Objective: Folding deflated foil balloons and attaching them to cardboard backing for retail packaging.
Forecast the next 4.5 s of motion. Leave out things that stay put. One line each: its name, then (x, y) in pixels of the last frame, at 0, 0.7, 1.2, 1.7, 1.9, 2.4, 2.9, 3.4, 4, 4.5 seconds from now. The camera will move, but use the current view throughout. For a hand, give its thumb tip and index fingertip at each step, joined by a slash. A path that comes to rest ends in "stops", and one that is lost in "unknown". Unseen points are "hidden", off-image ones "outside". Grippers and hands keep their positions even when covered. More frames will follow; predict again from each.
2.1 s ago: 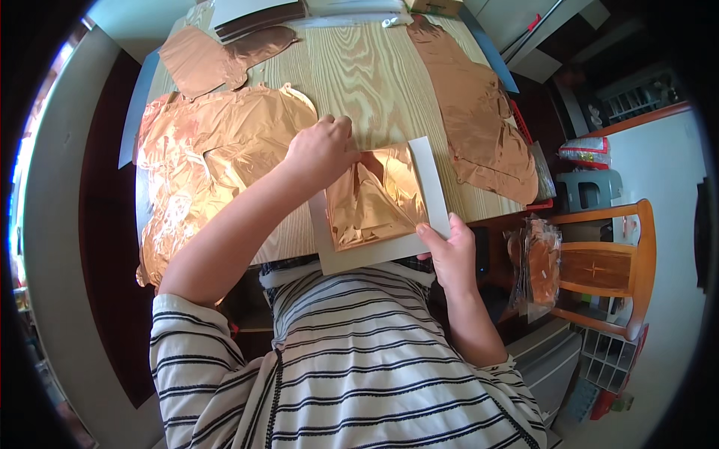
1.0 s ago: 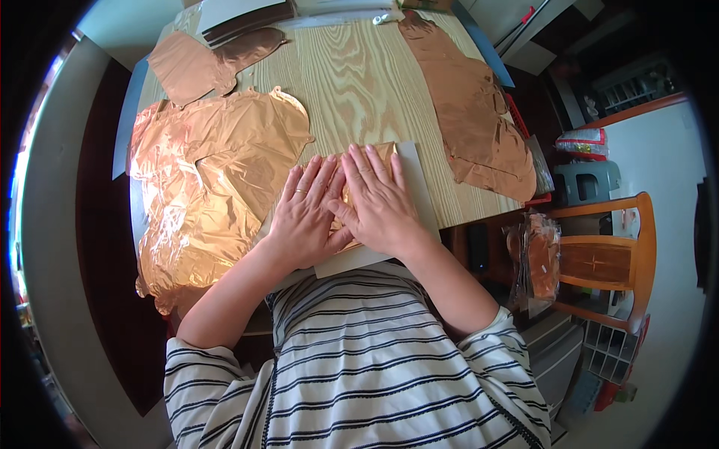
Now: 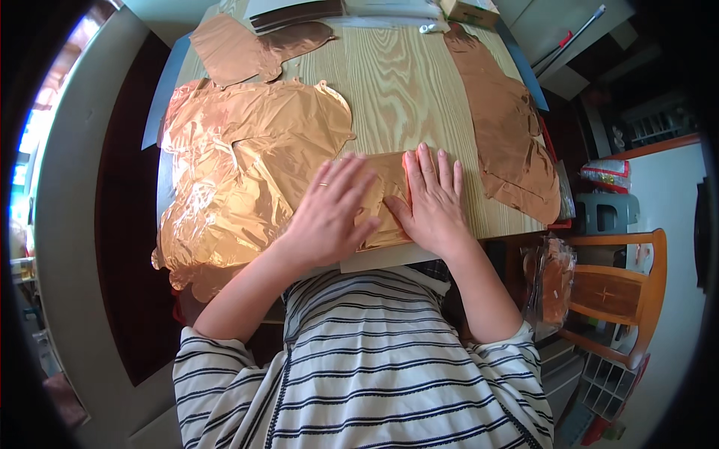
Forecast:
left hand: (371, 217)/(368, 167) (346, 204)/(334, 157) (358, 204)/(342, 152) (339, 225)/(319, 179) (342, 215)/(320, 173) (346, 186)/(332, 155) (369, 179)/(379, 150) (368, 172)/(377, 149) stops

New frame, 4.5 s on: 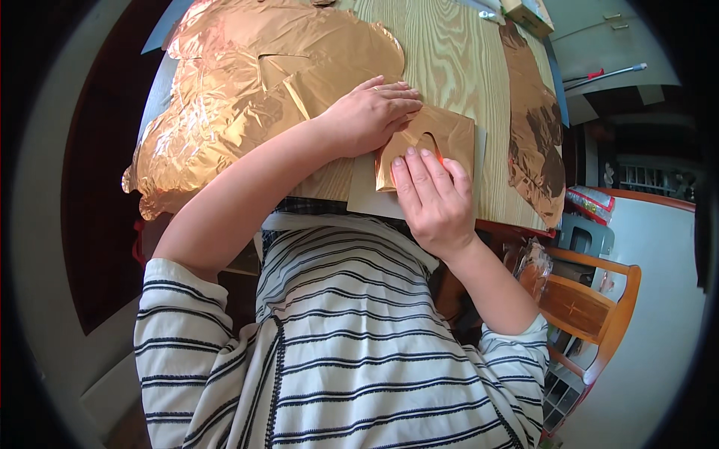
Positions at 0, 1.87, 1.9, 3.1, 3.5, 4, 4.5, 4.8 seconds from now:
folded rose-gold foil balloon: (426, 152) (429, 145) (430, 145) (431, 147) (432, 146) (437, 148) (440, 147) (447, 148)
white cardboard backing card: (421, 162) (426, 158) (427, 159) (428, 158) (429, 158) (434, 158) (436, 156) (443, 157)
left hand: (404, 124)/(417, 105) (373, 184)/(394, 165) (374, 184)/(392, 166) (363, 186)/(382, 166) (374, 153)/(367, 120) (391, 144)/(383, 107) (390, 142)/(389, 111) (396, 140)/(398, 110)
right hand: (406, 186)/(404, 160) (431, 183)/(436, 164) (431, 184)/(437, 165) (402, 185)/(403, 162) (405, 185)/(407, 159) (403, 185)/(407, 155) (402, 204)/(415, 181) (416, 203)/(427, 174)

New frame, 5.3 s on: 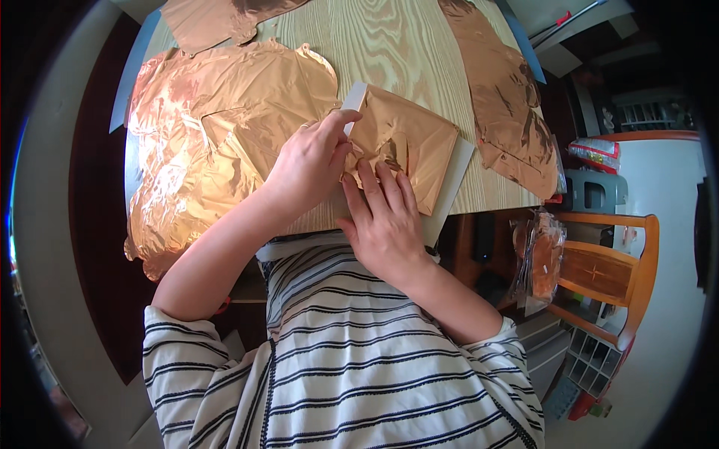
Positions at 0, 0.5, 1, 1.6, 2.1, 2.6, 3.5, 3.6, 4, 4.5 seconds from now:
folded rose-gold foil balloon: (395, 148) (397, 149) (396, 148) (396, 150) (400, 182) (395, 173) (392, 172) (393, 173) (392, 173) (398, 177)
white cardboard backing card: (392, 159) (393, 160) (394, 158) (394, 162) (403, 194) (402, 186) stops
left hand: (346, 147)/(354, 118) (337, 171)/(352, 154) (339, 166)/(349, 153) (341, 170)/(349, 156) (356, 233)/(366, 212) (370, 250)/(374, 209) (362, 240)/(365, 209) (362, 240)/(364, 209) (363, 241)/(364, 208) (376, 150)/(362, 119)
right hand: (345, 221)/(348, 177) (336, 223)/(349, 173) (346, 241)/(374, 180) (425, 246)/(456, 219) (469, 211)/(460, 211) (435, 228)/(415, 228) (414, 218)/(405, 213) (414, 218)/(404, 214) (411, 218)/(404, 212) (411, 223)/(415, 209)

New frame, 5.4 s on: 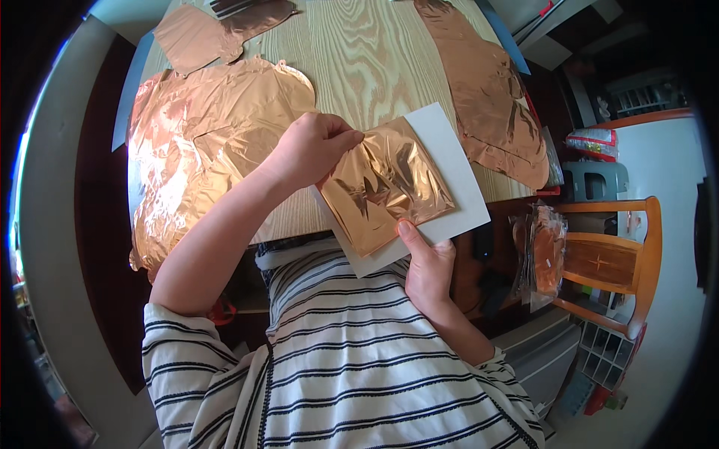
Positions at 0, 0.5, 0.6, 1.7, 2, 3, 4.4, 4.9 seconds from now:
left hand: (361, 135)/(349, 148) (375, 140)/(346, 139) (374, 139)/(345, 133) (384, 208)/(361, 146) (383, 213)/(361, 145) (375, 205)/(363, 145) stops
right hand: (404, 224)/(411, 209) (408, 216)/(409, 213) (407, 215)/(407, 212) (395, 217)/(397, 209) (395, 217)/(395, 209) (345, 183)/(368, 131) (392, 169)/(410, 120) (366, 189)/(372, 137)

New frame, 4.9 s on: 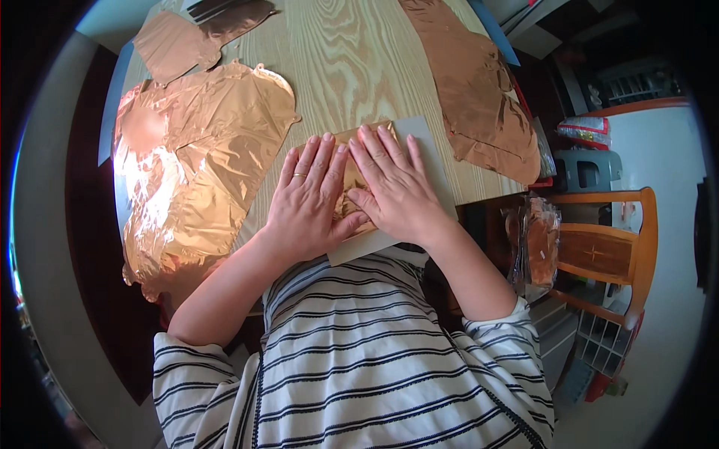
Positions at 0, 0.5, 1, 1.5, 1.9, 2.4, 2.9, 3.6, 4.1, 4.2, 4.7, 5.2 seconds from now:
folded rose-gold foil balloon: (359, 183) (348, 184) (352, 184) (360, 179) (359, 179) (361, 179) (356, 174) (359, 171) stops
white cardboard backing card: (375, 189) (376, 186) (376, 186) (376, 186) (376, 186) (376, 186) (376, 186) (378, 183) (419, 173) (446, 167) (432, 50) (361, 139)
left hand: (362, 213)/(342, 146) (339, 226)/(308, 161) (345, 204)/(313, 148) (339, 137)/(322, 136) (335, 142)/(318, 144) (317, 141)/(300, 138) (365, 172)/(351, 135) (382, 175)/(356, 126) (383, 187)/(351, 130) stops
right hand: (350, 193)/(355, 139) (351, 193)/(355, 138) (350, 191)/(355, 138) (352, 190)/(357, 136) (350, 189)/(357, 137) (349, 188)/(358, 137) (387, 170)/(402, 126) (437, 205)/(423, 203) (477, 185)/(464, 183) (505, 184)/(493, 178) (468, 94)/(468, 92) (421, 172)/(419, 167)

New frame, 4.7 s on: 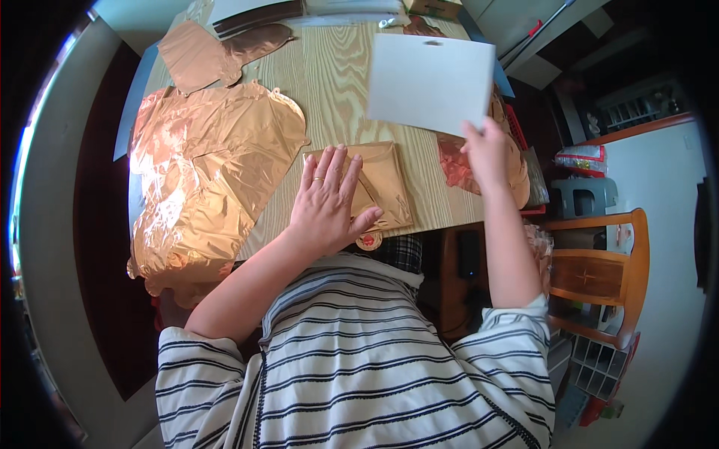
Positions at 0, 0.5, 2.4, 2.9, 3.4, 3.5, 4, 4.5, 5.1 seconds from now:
folded rose-gold foil balloon: (357, 189) (357, 189) (357, 175) (359, 171) (357, 174) (356, 177) (362, 180) (364, 176) (357, 176)
white cardboard backing card: (431, 84) (364, 164) stops
left hand: (377, 210)/(354, 156) (380, 211)/(355, 156) (330, 142)/(317, 129) (331, 135)/(322, 137) (334, 132)/(326, 134) (346, 131)/(338, 132) (330, 134)/(319, 142) (319, 127)/(307, 140) (342, 133)/(332, 144)
right hand: (463, 126)/(463, 124) (417, 197)/(415, 192) (358, 162)/(355, 132) (361, 136)/(362, 117) (358, 130)/(361, 135) (357, 131)/(360, 135) (364, 133)/(368, 139) (366, 130)/(369, 136) (386, 129)/(390, 133)

